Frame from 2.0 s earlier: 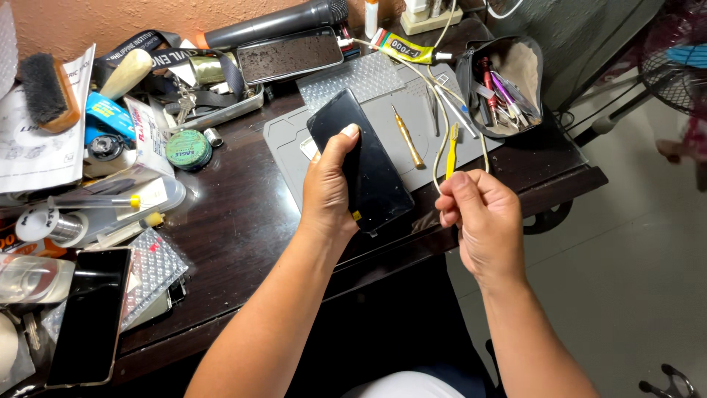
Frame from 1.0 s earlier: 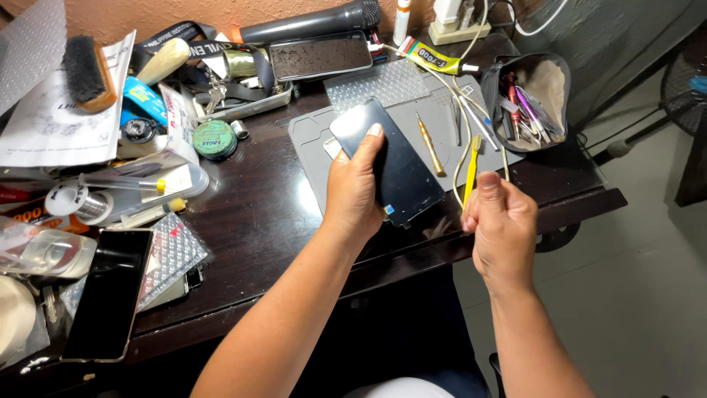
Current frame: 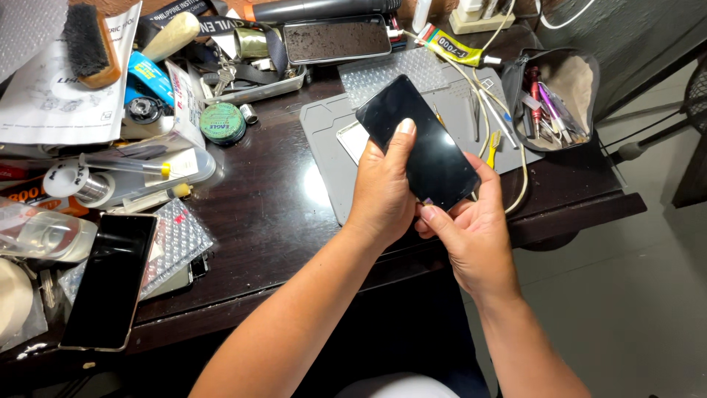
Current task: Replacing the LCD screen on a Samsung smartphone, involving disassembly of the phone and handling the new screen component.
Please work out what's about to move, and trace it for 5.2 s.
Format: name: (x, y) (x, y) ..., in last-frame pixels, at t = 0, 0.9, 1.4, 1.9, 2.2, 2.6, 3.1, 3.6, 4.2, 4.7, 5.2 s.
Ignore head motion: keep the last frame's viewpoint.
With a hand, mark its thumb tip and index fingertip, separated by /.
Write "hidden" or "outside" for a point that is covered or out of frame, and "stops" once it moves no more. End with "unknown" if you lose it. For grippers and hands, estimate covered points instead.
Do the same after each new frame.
black smartphone body with exposed battery: (419, 144) (428, 142) (405, 135) (424, 144) (458, 139) (472, 145) (485, 166) (494, 158) (490, 168) (496, 165) (489, 170)
left hand: (414, 123)/(419, 127) (418, 126)/(426, 126) (383, 112)/(390, 108) (412, 125)/(418, 121) (452, 160)/(451, 149) (428, 137)/(422, 122) (416, 117)/(423, 127) (465, 166)/(445, 120) (448, 139)/(443, 111) (464, 162)/(444, 107) (452, 146)/(442, 115)
right hand: (428, 208)/(467, 155) (419, 203)/(481, 142) (502, 177)/(498, 182) (485, 167)/(479, 136) (503, 167)/(501, 143) (511, 179)/(515, 150) (530, 199)/(528, 170) (527, 199)/(533, 170) (524, 207)/(532, 170) (528, 205)/(537, 169) (522, 212)/(531, 174)

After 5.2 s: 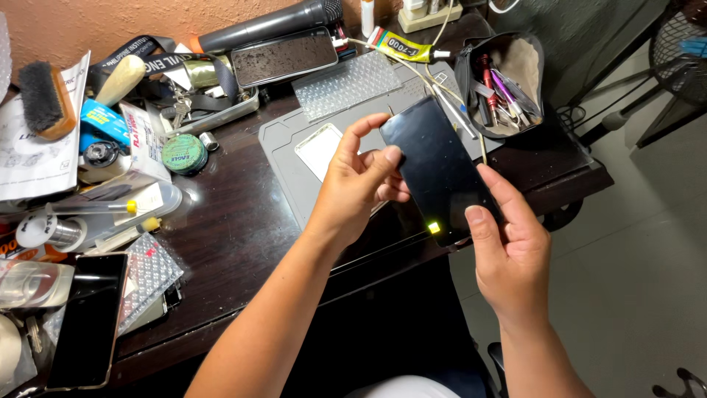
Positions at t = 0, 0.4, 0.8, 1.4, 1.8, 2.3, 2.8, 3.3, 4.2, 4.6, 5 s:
black smartphone body with exposed battery: (439, 170) (441, 168) (437, 180) (402, 159) (414, 170) (437, 170) (403, 158) (245, 228) (245, 211) (262, 213) (268, 207)
white phone back cover: (326, 155) (326, 155) (326, 155) (326, 155) (326, 155) (326, 155) (326, 155) (326, 155) (323, 178) stops
left hand: (397, 151)/(389, 121) (403, 164)/(383, 118) (355, 131)/(370, 134) (316, 122)/(392, 134) (345, 137)/(374, 136) (363, 131)/(401, 164) (278, 149)/(283, 131) (238, 230)/(247, 201) (245, 228)/(243, 194) (255, 217)/(260, 196) (263, 210)/(260, 190)
right hand: (474, 209)/(480, 168) (478, 207)/(486, 167) (489, 213)/(490, 174) (458, 194)/(439, 174) (474, 197)/(494, 139) (493, 170)/(492, 127) (457, 123)/(435, 98) (317, 158)/(329, 171) (378, 202)/(377, 200) (378, 214)/(376, 212) (377, 209)/(374, 208)

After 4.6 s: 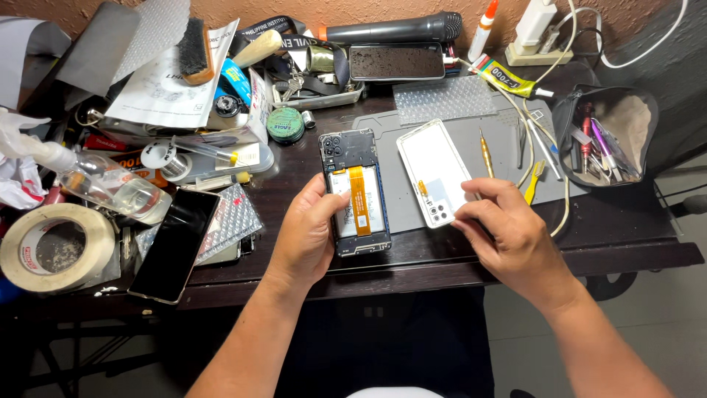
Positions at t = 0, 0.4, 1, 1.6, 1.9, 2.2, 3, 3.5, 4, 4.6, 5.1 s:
black smartphone body with exposed battery: (355, 192) (360, 188) (378, 169) (363, 173) (365, 192) (372, 217) (393, 214) (388, 203) (395, 212) stops
white phone back cover: (434, 174) (435, 172) (475, 157) (467, 171) (464, 171) (454, 177) (451, 171) (456, 162) (438, 157) (429, 160) (423, 150)
left hand: (349, 193)/(356, 176) (355, 189)/(356, 172) (384, 190)/(367, 161) (355, 183)/(341, 165) (351, 190)/(335, 170) (375, 216)/(353, 192) (390, 218)/(373, 181) (391, 214)/(363, 179) (398, 233)/(370, 186) (374, 234)/(394, 180) (377, 233)/(391, 175)
right hand: (460, 222)/(460, 220) (462, 217)/(460, 215) (496, 211)/(501, 209) (482, 221)/(481, 218) (478, 221)/(481, 218) (472, 226)/(475, 223) (474, 217)/(475, 212) (477, 209)/(479, 200) (473, 194)/(468, 187) (477, 186)/(468, 182) (474, 174)/(464, 168)

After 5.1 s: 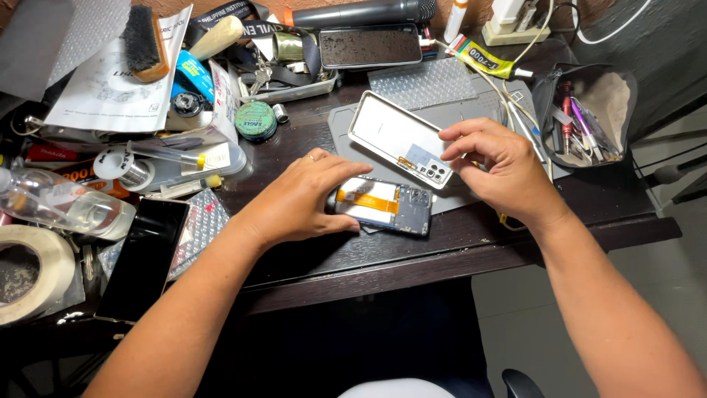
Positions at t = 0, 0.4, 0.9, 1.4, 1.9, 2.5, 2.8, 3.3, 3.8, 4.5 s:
left hand: (360, 231)/(370, 168) (369, 230)/(362, 163) (375, 149)/(381, 117) (365, 137)/(377, 117) (363, 134)/(377, 118) (366, 139)/(380, 124) (366, 138)/(382, 123) (367, 140)/(382, 128) stops
right hand: (455, 162)/(445, 156) (452, 144)/(438, 148) (442, 145)/(427, 149) (464, 129)/(454, 123) (417, 162)/(408, 160) (412, 174)/(408, 170) (414, 171)/(412, 168) (414, 174)/(408, 173) (414, 169)/(410, 168) (415, 177)/(408, 177)

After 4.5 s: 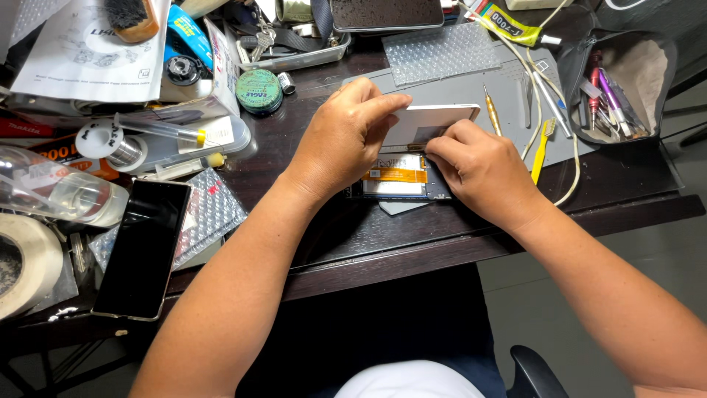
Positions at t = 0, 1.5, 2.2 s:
right hand: (438, 152)/(430, 153) (449, 164)/(436, 162) (454, 152)/(445, 145)

